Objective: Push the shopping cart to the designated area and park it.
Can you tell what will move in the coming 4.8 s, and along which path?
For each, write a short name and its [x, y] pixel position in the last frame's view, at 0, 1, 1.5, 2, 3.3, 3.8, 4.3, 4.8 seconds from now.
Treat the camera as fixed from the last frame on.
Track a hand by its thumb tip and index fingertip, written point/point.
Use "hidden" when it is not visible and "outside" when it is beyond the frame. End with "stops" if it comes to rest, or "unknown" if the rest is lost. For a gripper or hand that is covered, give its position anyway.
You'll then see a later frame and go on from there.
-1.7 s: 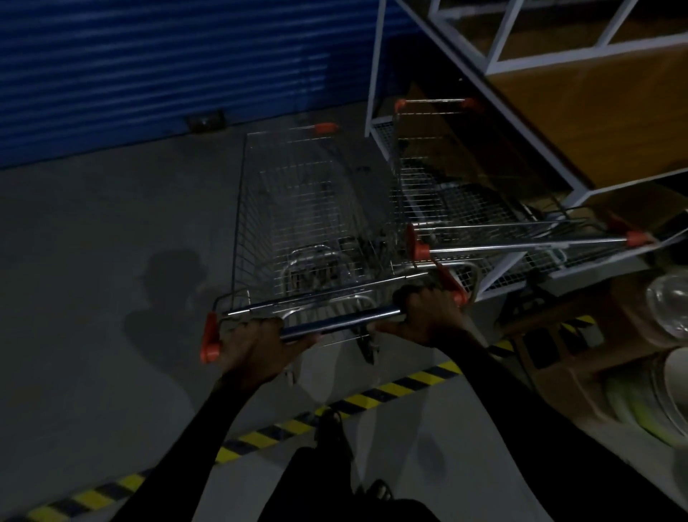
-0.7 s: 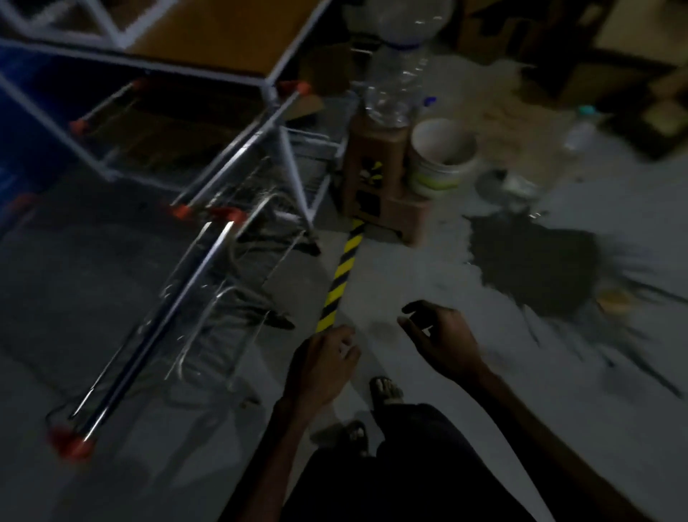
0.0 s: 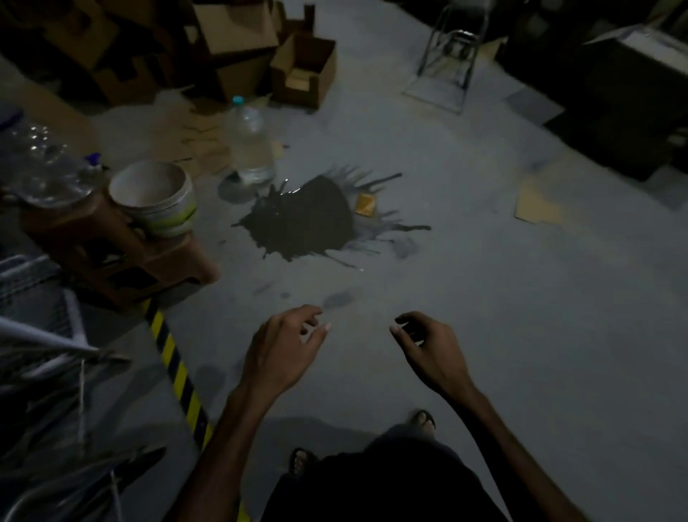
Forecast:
left hand: [329, 321]/[321, 310] [551, 229]/[543, 224] [563, 130]/[555, 130] [579, 77]/[567, 83] outside outside outside outside
right hand: [392, 322]/[396, 322] [613, 246]/[608, 248] [623, 149]/[618, 154] [616, 96]/[611, 102] outside outside outside outside

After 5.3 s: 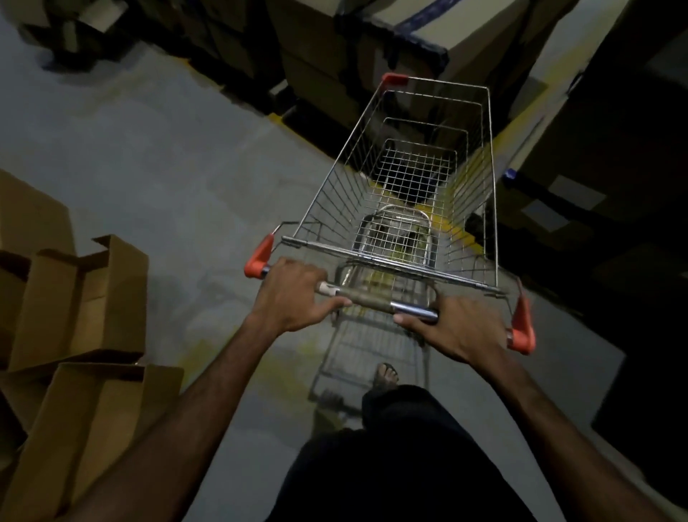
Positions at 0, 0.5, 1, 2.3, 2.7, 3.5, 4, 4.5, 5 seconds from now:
wire shopping cart with taped handle and one red corner: [400, 210] [398, 195] [379, 228] outside outside hidden hidden hidden hidden
left hand: [351, 296]/[318, 295] [345, 299]/[304, 290] [301, 322]/[275, 295] outside outside outside unknown
right hand: [398, 318]/[437, 328] [397, 316]/[446, 334] [339, 358]/[388, 391] outside outside outside unknown

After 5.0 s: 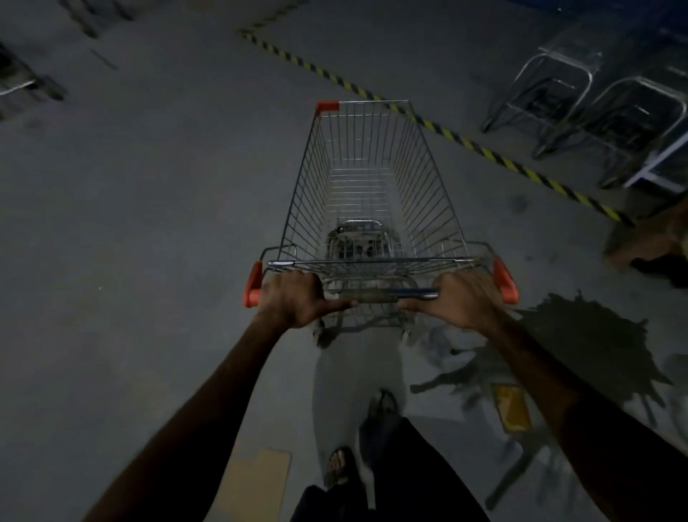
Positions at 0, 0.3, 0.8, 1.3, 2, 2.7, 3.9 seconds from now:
wire shopping cart with taped handle and one red corner: [368, 205] [403, 121] [446, 26] outside outside outside outside
left hand: [355, 303]/[304, 307] [373, 222]/[328, 227] [408, 123]/[373, 128] [429, 54]/[398, 60] outside/[429, 1] outside outside
right hand: [400, 302]/[445, 306] [415, 220]/[453, 235] [444, 121]/[479, 135] [460, 47]/[487, 68] outside/[500, 8] outside outside

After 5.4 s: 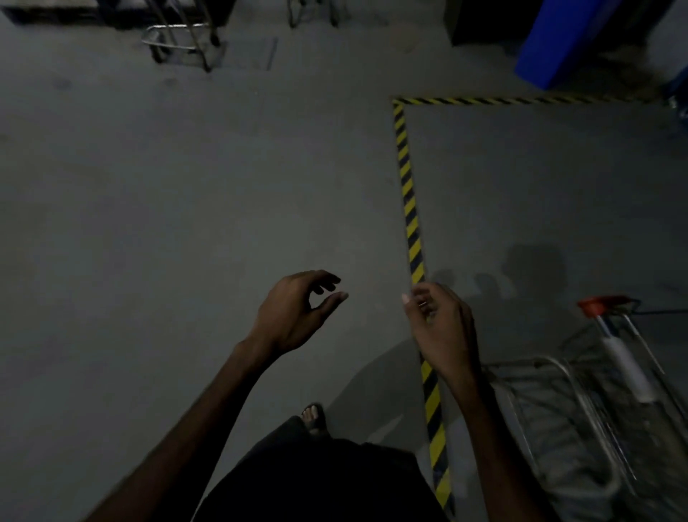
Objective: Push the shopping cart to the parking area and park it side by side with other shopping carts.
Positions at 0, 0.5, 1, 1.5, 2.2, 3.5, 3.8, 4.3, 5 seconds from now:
left hand: [345, 289]/[337, 281] [222, 231]/[221, 229] [232, 133]/[228, 136] [211, 65]/[210, 75] [177, 9]/[176, 15] outside outside outside outside
right hand: [407, 296]/[411, 294] [291, 229]/[294, 227] [279, 131]/[280, 129] [258, 75]/[260, 74] [218, 11]/[219, 11] outside outside outside outside

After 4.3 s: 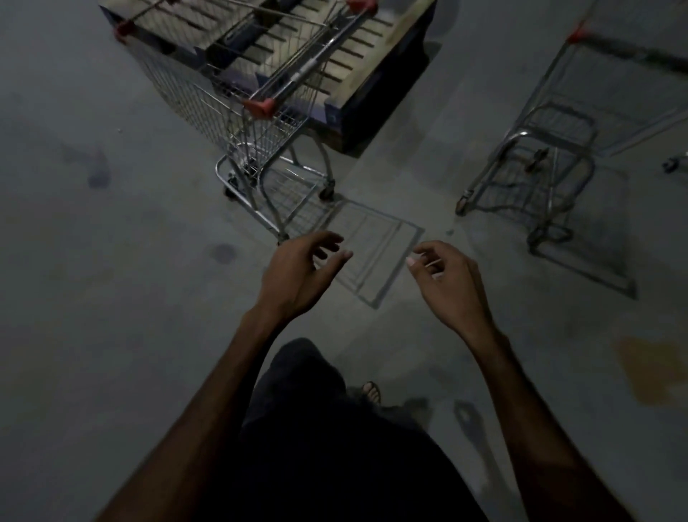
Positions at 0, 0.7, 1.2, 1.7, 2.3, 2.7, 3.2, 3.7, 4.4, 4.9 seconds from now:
wire shopping cart with two red front corners: [242, 97] [242, 97] [264, 15] outside [245, 26] [217, 86] [195, 244] [147, 436] outside outside
left hand: [349, 248]/[341, 240] [330, 69]/[326, 71] [311, 54]/[299, 85] [314, 55]/[299, 95] [312, 68]/[301, 114] [299, 120]/[302, 161] [294, 225]/[320, 275] [258, 347]/[303, 390] outside outside
right hand: [410, 258]/[413, 254] [381, 82]/[383, 78] [343, 36]/[342, 24] [336, 40]/[350, 38] [324, 60]/[333, 50] [307, 105]/[304, 91] [282, 191]/[264, 167] [230, 310]/[200, 287] outside/[38, 521] outside

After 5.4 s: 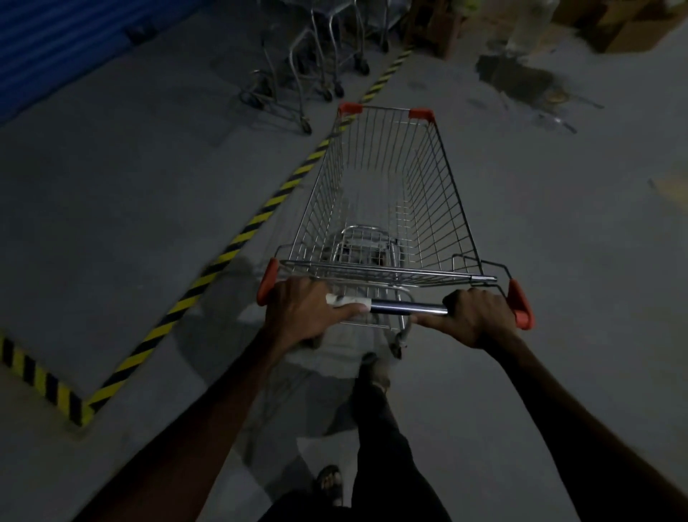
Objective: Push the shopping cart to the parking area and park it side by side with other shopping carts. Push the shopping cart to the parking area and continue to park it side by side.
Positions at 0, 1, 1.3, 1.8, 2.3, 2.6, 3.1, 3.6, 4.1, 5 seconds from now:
wire shopping cart with two red front corners: [382, 213] [301, 20] outside outside outside outside outside outside outside outside
left hand: [365, 306]/[320, 306] [313, 85]/[289, 110] [298, 55]/[276, 72] [277, 13]/[257, 33] outside/[237, 19] outside outside outside outside/[255, 6] [312, 65]/[303, 77]
right hand: [413, 319]/[459, 321] [344, 89]/[372, 99] [325, 60]/[351, 67] [299, 12]/[325, 20] outside outside outside outside outside [289, 51]/[281, 53]

